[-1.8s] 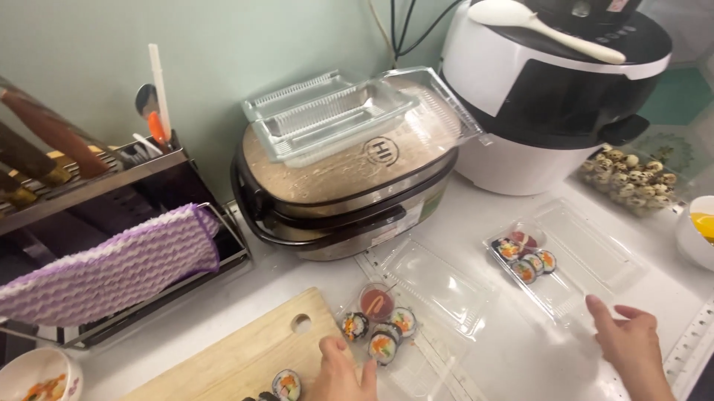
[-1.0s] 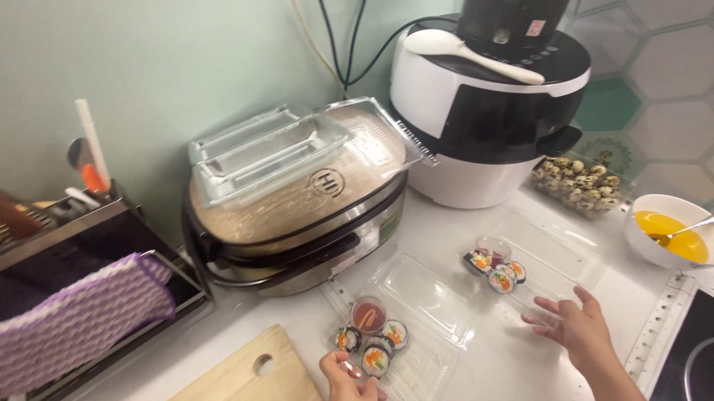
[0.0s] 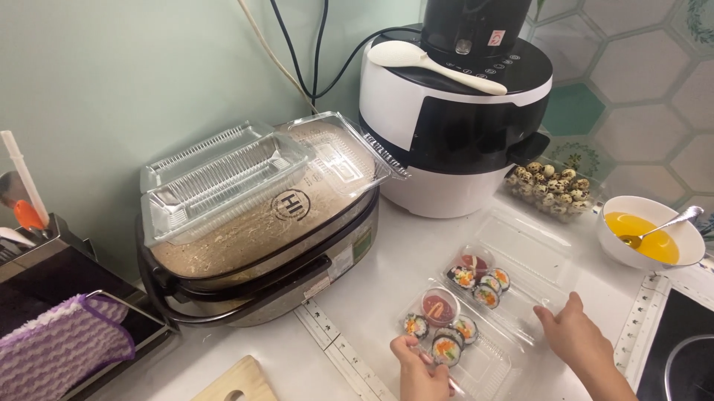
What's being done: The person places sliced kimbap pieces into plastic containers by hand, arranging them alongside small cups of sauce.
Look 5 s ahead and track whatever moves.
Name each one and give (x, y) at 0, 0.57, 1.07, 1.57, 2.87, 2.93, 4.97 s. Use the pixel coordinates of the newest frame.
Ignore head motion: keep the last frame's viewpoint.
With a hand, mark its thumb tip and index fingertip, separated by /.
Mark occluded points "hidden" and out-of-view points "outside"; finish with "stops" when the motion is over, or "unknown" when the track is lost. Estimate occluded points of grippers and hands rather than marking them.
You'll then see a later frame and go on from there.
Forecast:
clear clamshell box with kimbap and sauce: (508, 284) (470, 281) stops
clear clamshell box with kimbap and sauce: (463, 340) (434, 329) stops
clear plastic clamshell box: (223, 182) (223, 182) (223, 182) (214, 186) (318, 245) (328, 324) (343, 375)
right hand: (540, 306)/(574, 298) (408, 348)/(426, 353) (216, 197)/(216, 193) (244, 196)/(240, 195) (370, 362)/(379, 375) outside outside/(318, 382)

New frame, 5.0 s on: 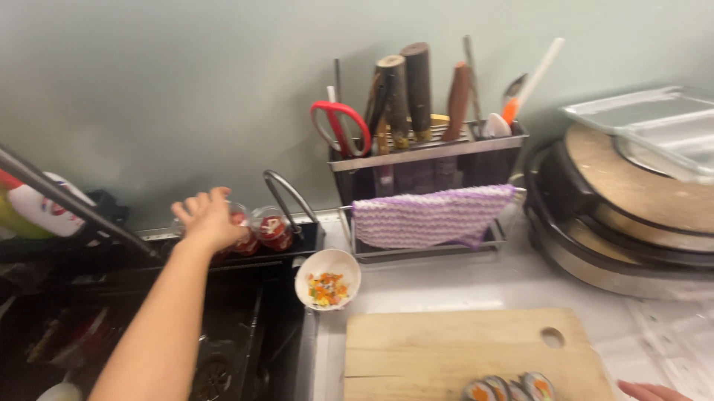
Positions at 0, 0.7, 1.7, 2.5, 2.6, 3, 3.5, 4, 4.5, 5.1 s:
small cup of red sauce: (195, 223) (654, 398) (642, 378) (650, 353) stops
kimbap slice: (538, 387) (538, 387) (538, 387) (538, 387) (538, 387) (539, 389) (555, 383) (562, 384) (634, 382) (630, 362)
left hand: (247, 232)/(222, 194) outside/(658, 351) (629, 386)/(643, 336) outside/(661, 371) outside/(635, 370) outside/(437, 372) outside/(477, 373) (548, 378)/(558, 371) (625, 376)/(632, 367) (620, 354)/(625, 351)
right hand: outside/(616, 378) outside (659, 400)/(679, 392) (651, 366)/(672, 365) (650, 373)/(665, 371) outside/(539, 370) outside/(549, 369) outside/(589, 391) outside/(657, 377) (656, 394)/(653, 378)

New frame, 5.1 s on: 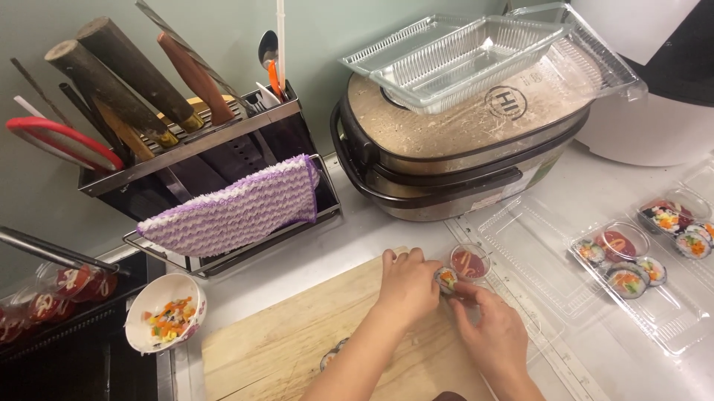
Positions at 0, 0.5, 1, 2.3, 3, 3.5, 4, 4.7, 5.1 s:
kimbap slice: (365, 355) (365, 355) (365, 355) (388, 356) (412, 353) stops
kimbap slice: (331, 369) (331, 369) (331, 369) (331, 369) (337, 363) (462, 306) (492, 286) (491, 291) (492, 294)
kimbap slice: (330, 362) (330, 362) (330, 362) (327, 395) (305, 388) stops
left hand: (431, 279)/(439, 273) (427, 269)/(429, 271) (269, 366)/(280, 347) outside/(312, 386) outside/(293, 378) (370, 367)/(344, 321) (464, 353)/(465, 340) (466, 370)/(467, 342) (400, 380)/(406, 324)
right hand: (455, 304)/(455, 290) (457, 311)/(454, 304) (383, 365)/(378, 335) (388, 376)/(386, 325) (346, 380)/(317, 340) (451, 322)/(471, 276) (488, 303)/(493, 266) (486, 306)/(495, 281) (485, 321)/(499, 278)

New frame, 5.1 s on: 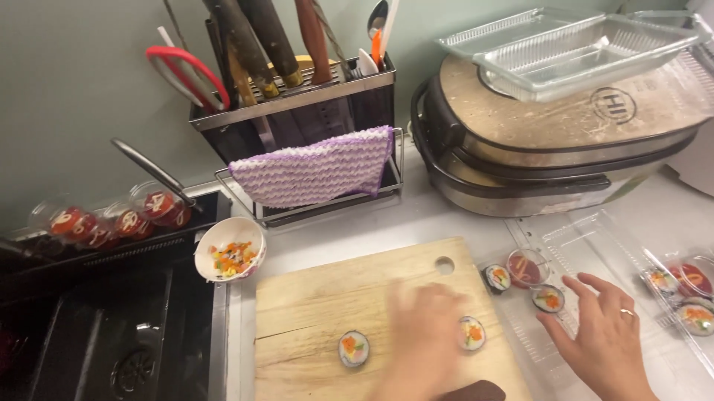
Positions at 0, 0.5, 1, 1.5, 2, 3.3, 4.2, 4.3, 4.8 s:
kimbap slice: (414, 326) (410, 326) (402, 330) (406, 331) (406, 331) (406, 330) (529, 308) (522, 306) (516, 305)
kimbap slice: (354, 349) (354, 349) (352, 347) (360, 333) (541, 309) (531, 299) stops
left hand: (448, 354)/(463, 304) (341, 352)/(335, 328) (358, 367)/(351, 329) (375, 349)/(362, 318) (571, 324)/(534, 302) (399, 349)/(392, 314) (515, 311)/(522, 294) (511, 305)/(521, 294) (510, 300)/(513, 291)
right hand: (541, 321)/(565, 282) (405, 338)/(403, 313) (432, 360)/(410, 327) (458, 352)/(457, 311) (556, 332)/(559, 303) (472, 329)/(472, 312) (534, 327)/(551, 315) (527, 325)/(545, 317) (522, 320)/(543, 315)

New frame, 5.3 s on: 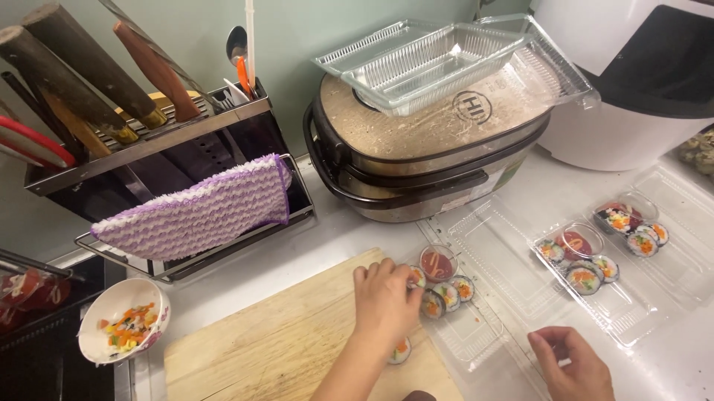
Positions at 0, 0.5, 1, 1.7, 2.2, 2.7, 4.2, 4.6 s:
clear clamshell box with kimbap and sauce: (658, 234) (658, 234) (658, 234) (658, 234) (658, 234) (658, 234) (658, 234) (646, 247)
clear plastic clamshell box: (477, 292) (477, 292) (474, 293) (511, 315) outside outside hidden hidden
small cup of red sauce: (437, 264) (437, 264) (437, 264) (455, 288) outside outside hidden hidden
kimbap slice: (415, 277) (415, 277) (415, 277) (436, 320) hidden hidden hidden hidden
kimbap slice: (432, 305) (432, 305) (432, 305) (472, 343) hidden hidden hidden hidden
kimbap slice: (462, 288) (462, 288) (462, 288) (493, 306) outside outside hidden hidden
kimbap slice: (446, 296) (446, 296) (446, 296) (481, 326) outside outside hidden hidden
left hand: (423, 288)/(417, 282) (407, 275)/(410, 239) (413, 271)/(420, 234) (431, 302)/(440, 266) unknown
right hand: (533, 337)/(535, 342) (638, 347)/(638, 364) (525, 333)/(536, 314) (575, 349)/(580, 313) outside unknown

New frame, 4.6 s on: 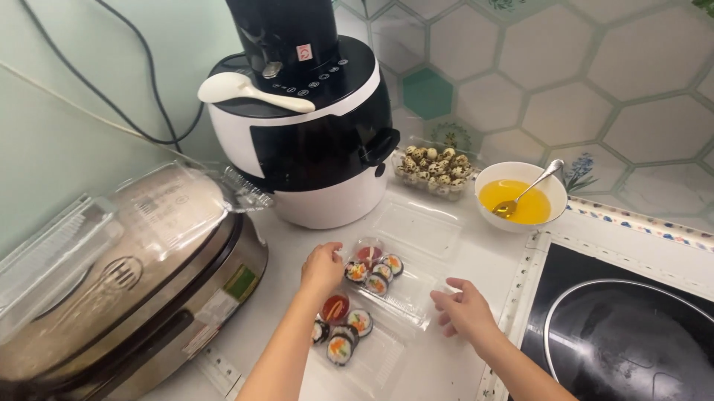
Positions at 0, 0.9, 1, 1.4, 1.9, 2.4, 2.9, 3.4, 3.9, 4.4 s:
clear clamshell box with kimbap and sauce: (396, 273) outside outside outside outside outside stops
clear clamshell box with kimbap and sauce: (359, 340) (359, 340) (359, 340) (359, 340) (359, 340) (359, 340) (359, 340) (367, 340) outside outside
left hand: (333, 256)/(340, 247) outside/(611, 382) outside outside outside outside (385, 327)/(380, 318) (309, 324)/(289, 303) outside/(477, 344) outside
right hand: (436, 292)/(448, 284) outside outside outside outside outside (462, 381)/(456, 358) (407, 373)/(416, 338) outside outside

